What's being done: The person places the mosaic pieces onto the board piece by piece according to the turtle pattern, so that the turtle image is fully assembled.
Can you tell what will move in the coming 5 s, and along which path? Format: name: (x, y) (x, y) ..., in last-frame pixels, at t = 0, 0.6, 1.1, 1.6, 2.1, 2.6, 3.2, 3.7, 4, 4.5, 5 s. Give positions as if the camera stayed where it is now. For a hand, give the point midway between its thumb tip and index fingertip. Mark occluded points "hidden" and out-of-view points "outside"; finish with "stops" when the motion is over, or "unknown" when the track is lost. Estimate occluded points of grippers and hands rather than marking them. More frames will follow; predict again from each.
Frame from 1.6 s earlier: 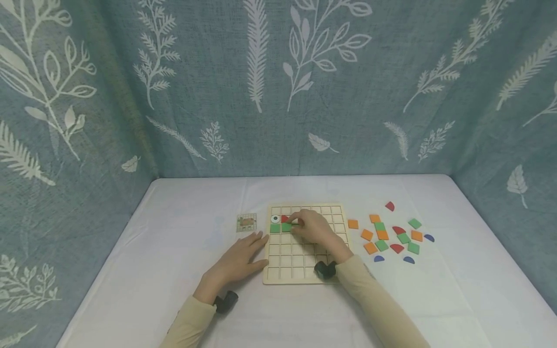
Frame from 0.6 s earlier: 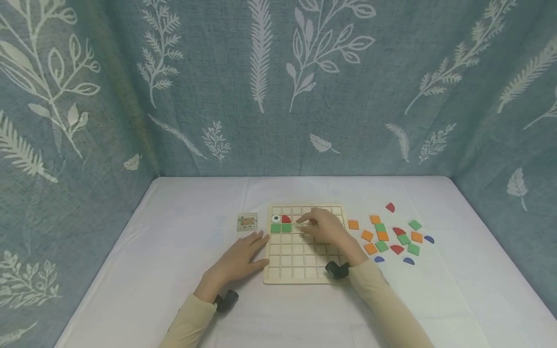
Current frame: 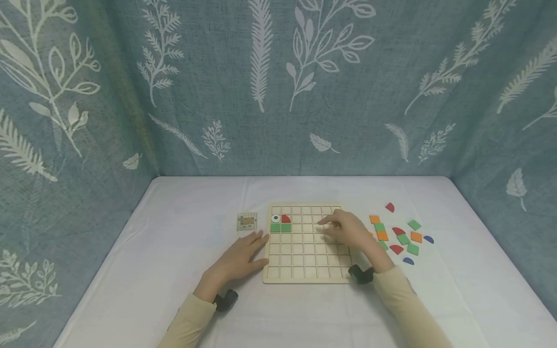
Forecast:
green square tile: (383, 246) (383, 246) (383, 246) (383, 246) (382, 245) (374, 242) (350, 236) (328, 233) (315, 231) (300, 231) (288, 236)
right hand: (308, 226) (328, 231) (347, 237) (363, 244) (367, 244) (358, 241) (336, 235) (314, 232) (303, 230) (286, 230) (275, 234)

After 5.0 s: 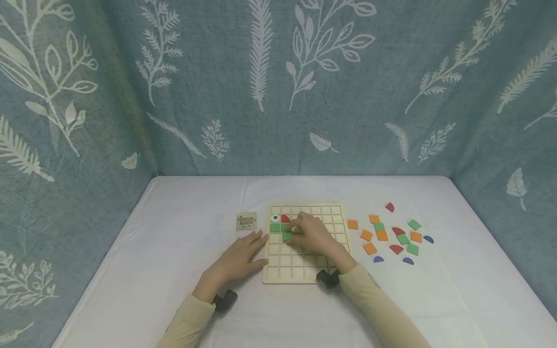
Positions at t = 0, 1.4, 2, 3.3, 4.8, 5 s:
right hand: (274, 234) (281, 234) (300, 227) (356, 208) (375, 208) (372, 206)

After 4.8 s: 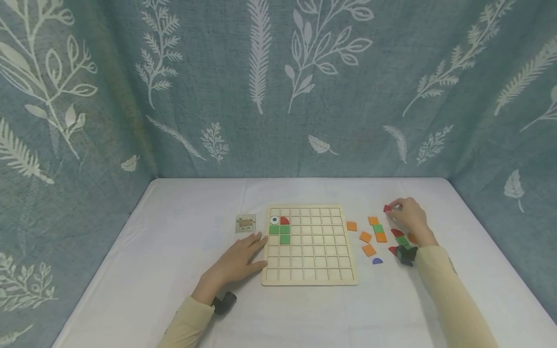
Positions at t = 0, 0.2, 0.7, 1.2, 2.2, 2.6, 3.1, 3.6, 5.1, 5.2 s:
red quarter-circle tile: (387, 208) (384, 207) (366, 206) (346, 210) (319, 217) (308, 221) (299, 227) stops
right hand: (374, 210) (371, 208) (354, 206) (334, 209) (307, 216) (296, 221) (288, 226) (286, 227) (290, 227) (293, 227)

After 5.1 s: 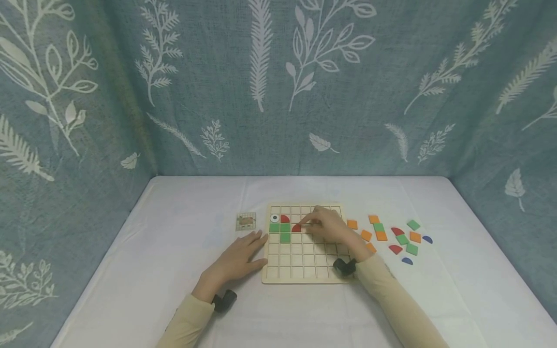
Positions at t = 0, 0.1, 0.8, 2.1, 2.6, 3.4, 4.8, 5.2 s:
red quarter-circle tile: (396, 248) (396, 248) (396, 248) (396, 248) (396, 248) (395, 249) (348, 238) (332, 238)
right hand: (291, 226) (293, 226) (314, 227) (356, 239) (373, 244) (381, 247) (335, 236) (321, 236)

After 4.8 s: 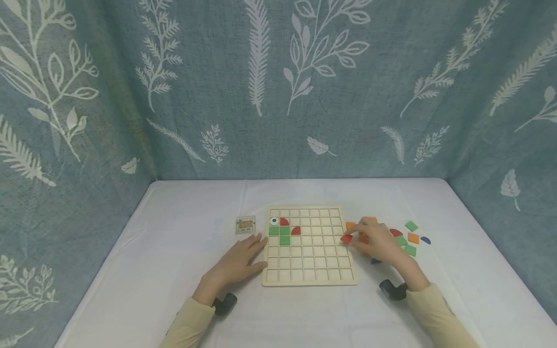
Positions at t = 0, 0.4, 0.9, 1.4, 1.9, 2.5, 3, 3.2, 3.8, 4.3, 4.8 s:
red quarter-circle tile: (346, 239) (331, 239) (317, 241) (301, 243) (288, 248) stops
right hand: (334, 238) (320, 238) (305, 239) (290, 241) (277, 246) (276, 246) (275, 247) stops

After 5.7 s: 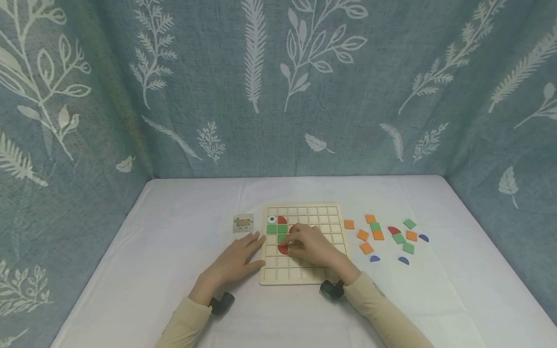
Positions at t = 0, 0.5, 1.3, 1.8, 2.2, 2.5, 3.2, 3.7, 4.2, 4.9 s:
orange square tile: (370, 218) (370, 218) (370, 218) (370, 218) (370, 218) (370, 218) (370, 218) (369, 216) (367, 213) (345, 213)
right hand: (273, 247) (283, 243) (317, 227) (341, 222) (354, 220) (359, 218) (359, 216) (359, 216) (357, 213) (335, 213)

